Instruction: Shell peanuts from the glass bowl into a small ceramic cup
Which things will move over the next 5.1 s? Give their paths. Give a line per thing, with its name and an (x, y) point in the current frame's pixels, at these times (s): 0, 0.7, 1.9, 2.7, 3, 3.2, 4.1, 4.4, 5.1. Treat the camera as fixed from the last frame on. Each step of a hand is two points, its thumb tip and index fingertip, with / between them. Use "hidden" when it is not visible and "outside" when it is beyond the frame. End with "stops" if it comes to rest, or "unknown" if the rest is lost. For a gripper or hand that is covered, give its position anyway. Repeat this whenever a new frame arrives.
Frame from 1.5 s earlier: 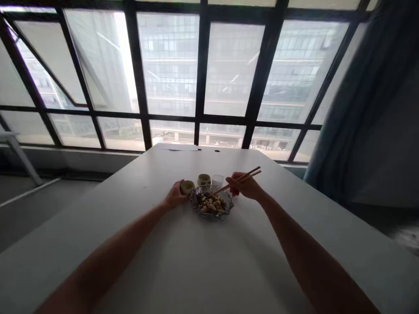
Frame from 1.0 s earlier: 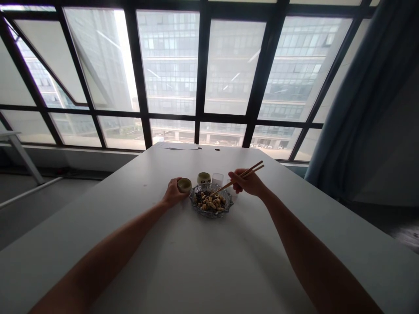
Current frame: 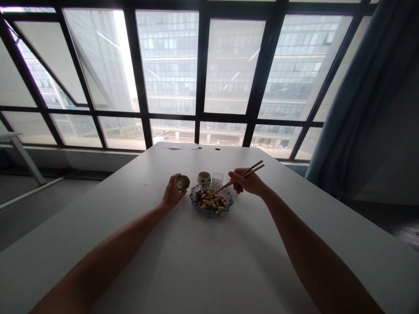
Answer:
wooden chopsticks: (237, 179) (241, 176) (243, 176) (213, 174) (215, 172) (224, 175) (225, 179) (227, 178) (230, 176)
right hand: (228, 173)/(233, 183) (233, 168)/(237, 177) (233, 167)/(238, 178) (204, 165)/(207, 176) (211, 161)/(210, 174) (217, 164)/(220, 177) (213, 178)/(221, 185) (216, 172)/(223, 182) (220, 169)/(225, 179)

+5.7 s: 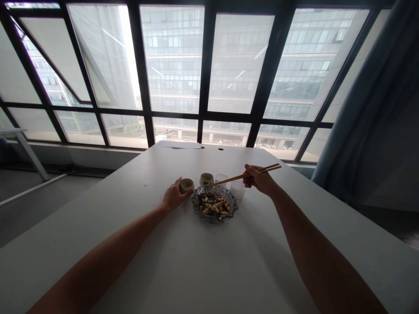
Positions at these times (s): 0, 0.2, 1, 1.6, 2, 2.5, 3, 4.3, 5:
wooden chopsticks: (245, 175) (246, 176) (241, 173) (218, 183) (226, 180) (227, 181) (226, 183) (225, 182) (240, 172)
left hand: (191, 191)/(182, 177) (191, 190)/(183, 178) (189, 189)/(181, 175) (190, 191)/(184, 175) (191, 192)/(185, 176) (192, 191)/(184, 177) (192, 191)/(184, 177) (191, 190)/(184, 177) (189, 182)/(179, 174)
right hand: (244, 165)/(244, 175) (245, 164)/(246, 174) (238, 160)/(239, 172) (211, 178)/(213, 187) (220, 170)/(220, 182) (216, 175)/(222, 186) (216, 175)/(221, 186) (214, 176)/(219, 186) (235, 160)/(235, 173)

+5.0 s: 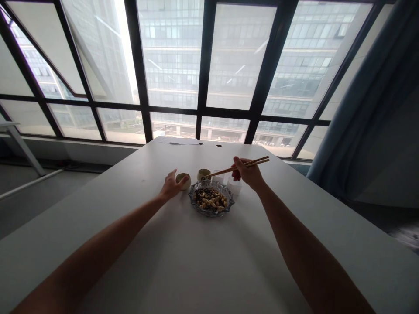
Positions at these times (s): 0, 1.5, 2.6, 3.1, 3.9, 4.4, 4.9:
wooden chopsticks: (237, 167) (235, 173) (241, 173) (237, 177) (239, 169) stops
left hand: (187, 177)/(177, 169) (209, 180)/(208, 167) (207, 175)/(204, 170) (193, 195)/(193, 189) (189, 176)/(184, 170) (207, 179)/(203, 166) (205, 179)/(207, 164)
right hand: (233, 156)/(233, 169) (227, 166)/(230, 177) (235, 160)/(235, 175) (228, 169)/(231, 179) (235, 159)/(233, 169) (235, 160)/(234, 169) (231, 165)/(233, 175)

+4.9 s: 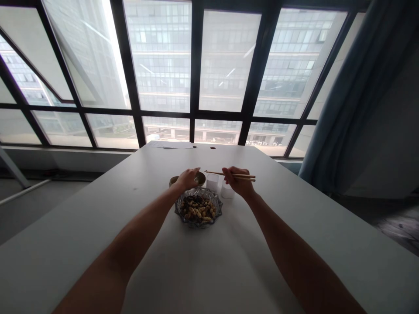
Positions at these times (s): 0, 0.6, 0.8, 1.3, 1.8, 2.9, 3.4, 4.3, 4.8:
wooden chopsticks: (231, 175) (229, 178) (224, 179) (229, 176) (222, 182) (224, 181) (227, 174) (222, 179) (220, 182)
left hand: (198, 183)/(200, 168) (200, 182)/(203, 165) (201, 182)/(202, 165) (198, 183)/(195, 168) (190, 174)/(187, 169) (180, 185)/(174, 176) stops
right hand: (223, 169)/(225, 179) (218, 173)/(220, 180) (214, 177)/(215, 181) (223, 165)/(222, 177) (213, 175)/(216, 185) (214, 174)/(218, 184) (222, 167)/(221, 173) (214, 171)/(217, 182) (209, 178)/(214, 187)

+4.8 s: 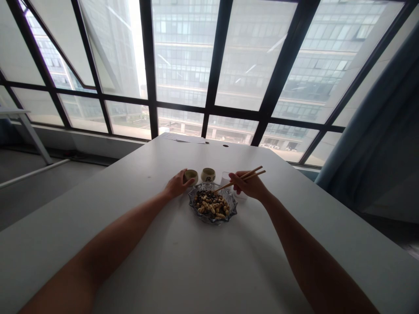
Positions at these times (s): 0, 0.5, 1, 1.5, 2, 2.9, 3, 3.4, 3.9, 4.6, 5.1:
wooden chopsticks: (238, 181) (246, 174) (245, 175) (254, 170) (268, 168) (260, 169) (262, 169) (265, 167) (243, 176) (238, 179) (236, 181)
left hand: (193, 179)/(188, 169) (193, 180)/(188, 169) (193, 183)/(189, 169) (192, 179)/(185, 169) (225, 183)/(224, 165) (229, 186)/(236, 165) (228, 185)/(234, 165) (223, 180)/(224, 166) (188, 176)/(183, 167) (189, 181)/(185, 170) (189, 181)/(185, 170)
right hand: (228, 175)/(231, 185) (242, 162)/(240, 174) (238, 164)/(236, 176) (248, 156)/(245, 170) (263, 156)/(258, 169) (254, 159)/(253, 172) (256, 157)/(254, 171) (259, 154)/(256, 169) (239, 165)/(236, 177) (231, 169)/(231, 181) (227, 174)/(230, 185)

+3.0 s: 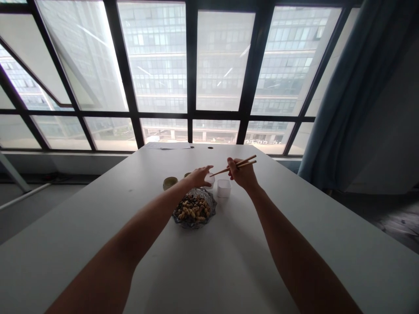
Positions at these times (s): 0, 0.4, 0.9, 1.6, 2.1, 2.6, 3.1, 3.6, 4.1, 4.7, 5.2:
wooden chopsticks: (234, 167) (235, 166) (217, 177) (213, 180) (210, 183) (208, 184) (213, 181) (212, 180) (214, 177) (210, 182) (227, 168)
left hand: (211, 186)/(214, 166) (204, 183)/(205, 169) (169, 184)/(165, 175) (172, 189)/(167, 179) stops
right hand: (226, 157)/(228, 170) (227, 154)/(228, 168) (210, 167)/(212, 178) (204, 172)/(209, 182) (200, 177)/(207, 187) (197, 181)/(206, 190) (203, 175)/(209, 184) (203, 172)/(208, 183) (205, 169)/(210, 180) (200, 176)/(206, 185) (219, 159)/(220, 169)

